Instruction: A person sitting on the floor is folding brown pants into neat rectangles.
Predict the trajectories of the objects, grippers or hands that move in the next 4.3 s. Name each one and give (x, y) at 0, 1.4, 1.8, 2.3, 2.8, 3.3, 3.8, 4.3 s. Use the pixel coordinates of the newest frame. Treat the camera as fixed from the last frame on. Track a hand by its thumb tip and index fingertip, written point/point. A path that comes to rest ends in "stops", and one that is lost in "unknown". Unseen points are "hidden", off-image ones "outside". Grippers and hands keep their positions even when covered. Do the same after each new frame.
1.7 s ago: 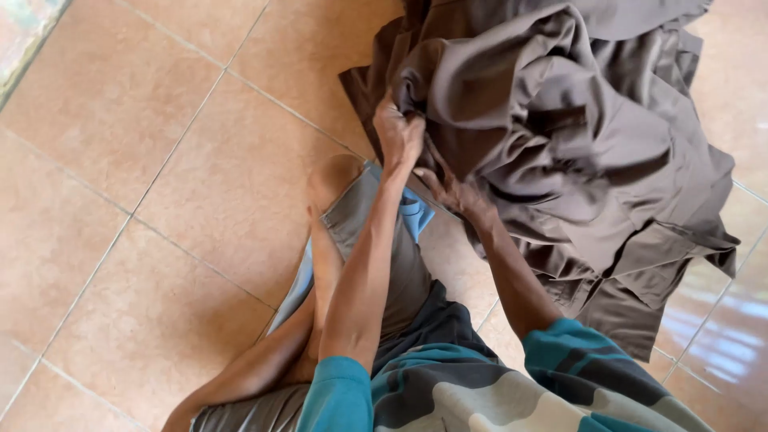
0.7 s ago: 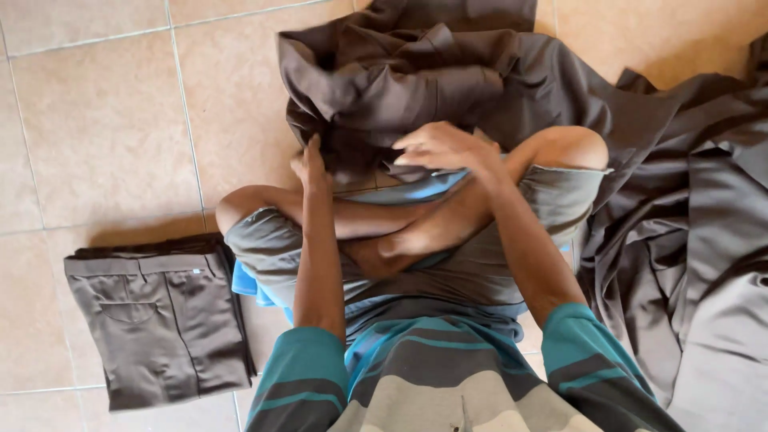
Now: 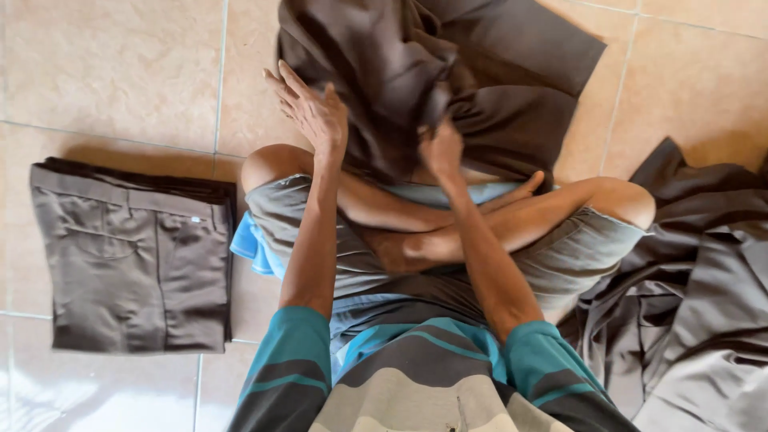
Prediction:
brown pants: (438, 78) (462, 107) (466, 103) (465, 106) (474, 106) (481, 106) (483, 110) (484, 111)
left hand: (333, 89)/(285, 66) outside/(372, 7) (384, 126)/(367, 100) (403, 172)/(409, 139) (415, 143)/(412, 143) (425, 154)/(420, 143) (473, 184)/(476, 139) (467, 175)/(467, 144)
right hand: (428, 129)/(439, 130) (589, 108)/(617, 96) (453, 157)/(465, 132) (430, 156)/(437, 149) (426, 178)/(445, 172) (468, 162)/(468, 148) (478, 169)/(469, 163) (473, 167)/(467, 150)

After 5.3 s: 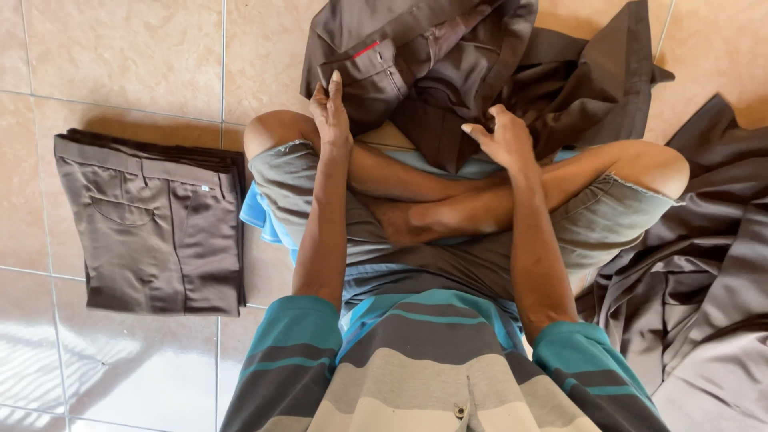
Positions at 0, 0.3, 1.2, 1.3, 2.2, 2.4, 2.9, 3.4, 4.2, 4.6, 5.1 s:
brown pants: (474, 66) (479, 69) (480, 64) (482, 60) (475, 55) (474, 58) (472, 55) (480, 60) (462, 50) (460, 42) (480, 42)
left hand: (332, 75)/(335, 86) (319, 57)/(328, 59) (390, 38)/(381, 40) (408, 43)/(403, 28) (447, 93)/(460, 85) (444, 102)/(463, 95) (456, 116)/(455, 89) (379, 24)/(371, 37) (247, 73)/(249, 76) (228, 75)/(231, 80) (242, 70)/(249, 77)
right hand: (469, 121)/(492, 119) (515, 87)/(528, 88) (486, 114)/(495, 126) (488, 106)/(504, 116) (478, 124)/(471, 106) (477, 118)/(472, 98) (463, 99)/(468, 85) (435, 131)/(456, 99) (450, 119)/(449, 99) (508, 88)/(510, 89) (552, 83)/(551, 83)

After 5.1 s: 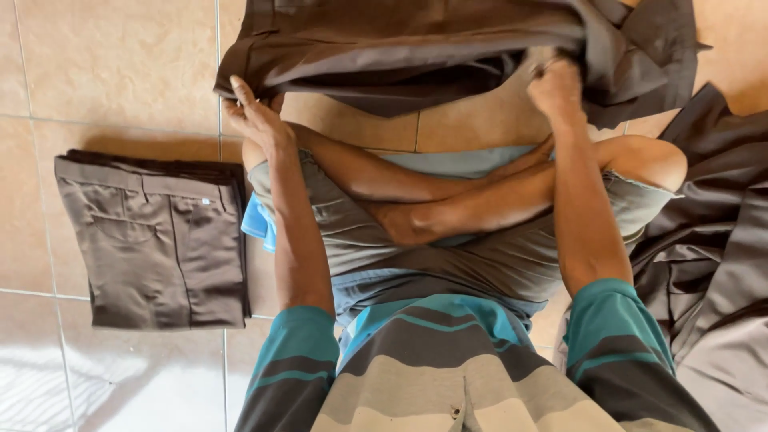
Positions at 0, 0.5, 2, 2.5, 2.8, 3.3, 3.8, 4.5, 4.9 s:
brown pants: (468, 42) (475, 51) (474, 66) (463, 70) (462, 68) (477, 77) (480, 79) (472, 76) (460, 67)
left hand: (234, 81)/(242, 89) (240, 78)/(245, 86) (239, 78)/(241, 78) (226, 81)/(223, 85) (225, 81)/(228, 80) (229, 87)/(228, 84) (230, 82)/(221, 86) (225, 82)/(217, 91) (221, 80)/(222, 84)
right hand: (541, 79)/(541, 79) (533, 102)/(565, 100) (473, 162)/(482, 133) (514, 117)/(509, 108) (510, 86)/(512, 82) (535, 125)/(535, 126) (446, 163)/(438, 151) (478, 143)/(477, 137) (500, 122)/(493, 116)

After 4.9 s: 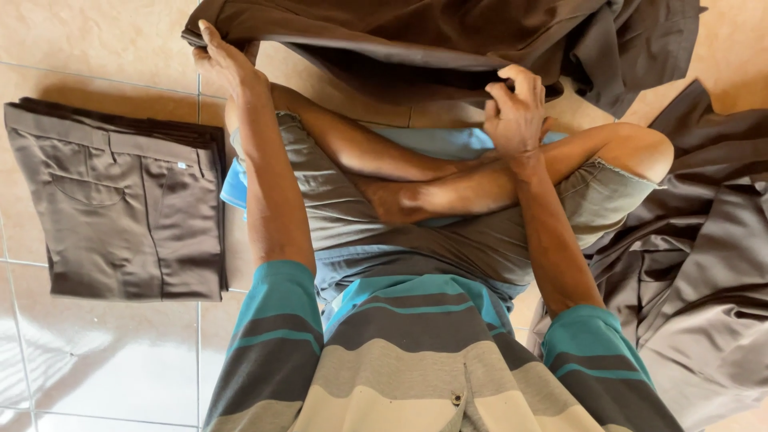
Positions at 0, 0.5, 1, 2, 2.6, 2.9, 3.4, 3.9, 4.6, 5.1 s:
brown pants: (462, 36) (458, 37) (466, 28) (396, 27) (393, 26) (391, 26) (389, 22) (382, 13) outside (401, 26)
left hand: (202, 28)/(203, 35) (203, 25)/(200, 42) (359, 53)/(312, 17) outside (201, 30)/(207, 14) (207, 50)/(211, 33) (210, 49)/(214, 32) (208, 52)/(211, 35) outside (207, 100)/(213, 82)
right hand: (498, 98)/(492, 91) (523, 90)/(510, 89) (500, 78)/(493, 80) (464, 57)/(452, 53) (494, 46)/(484, 23) (482, 34)/outside outside (489, 3)/outside outside (525, 111)/(529, 115)

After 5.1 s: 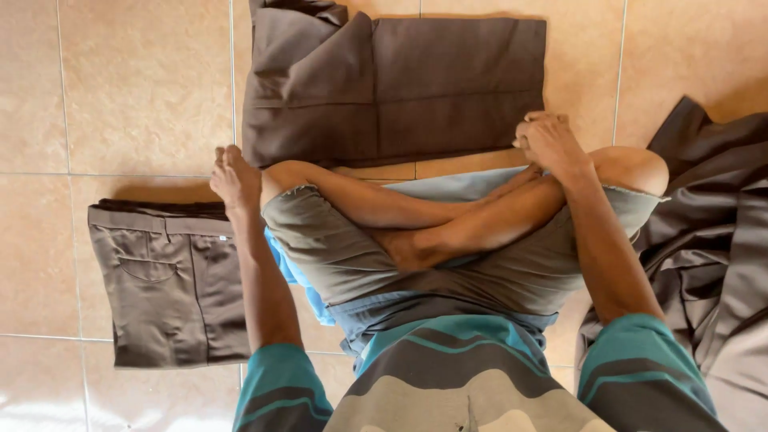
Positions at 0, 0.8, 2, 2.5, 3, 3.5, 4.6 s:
brown pants: (394, 90) (367, 88) (382, 98) (389, 87) (381, 87) (377, 90) (342, 98)
left hand: (236, 174)/(240, 158) (311, 134)/(318, 104) (354, 145)/(341, 131) (333, 137)/(304, 103) (343, 134)/(331, 103) (377, 154)/(365, 120) (396, 160)/(394, 145)
right hand: (518, 142)/(523, 145) (503, 114)/(512, 111) (530, 107)/(550, 112) (541, 91)/(558, 103) (527, 97)/(541, 99) (536, 94)/(550, 94) (443, 73)/(448, 75)

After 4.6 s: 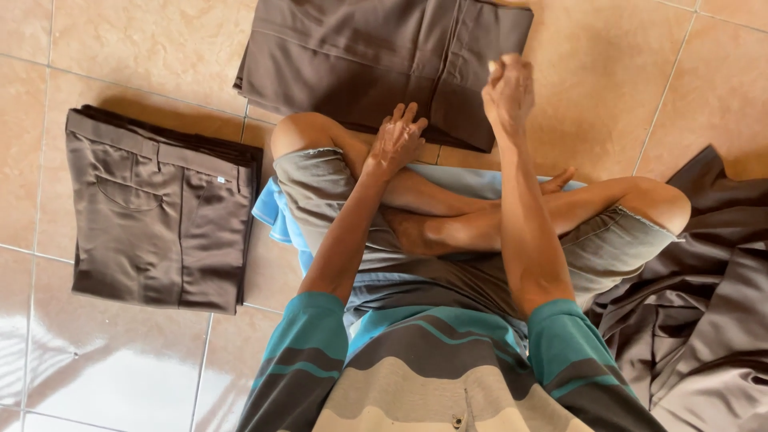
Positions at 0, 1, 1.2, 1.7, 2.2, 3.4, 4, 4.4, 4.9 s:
brown pants: (384, 62) (438, 73) (435, 85) (439, 79) (432, 70) (417, 67) (420, 62) (432, 65) (433, 61)
left hand: (422, 142)/(423, 126) (422, 140)/(423, 125) (418, 135)/(421, 138) (428, 133)/(430, 139) (428, 106)/(429, 106) (433, 113)/(415, 104) (408, 103)/(408, 97) (430, 109)/(422, 95) (437, 109)/(421, 92)
right hand: (500, 63)/(502, 66) (541, 117)/(558, 113) (553, 114)/(560, 115) (554, 117)/(555, 121) (527, 81)/(526, 83) (566, 107)/(584, 114) (579, 79)/(583, 100) (587, 87)/(602, 99) (583, 97)/(599, 107)

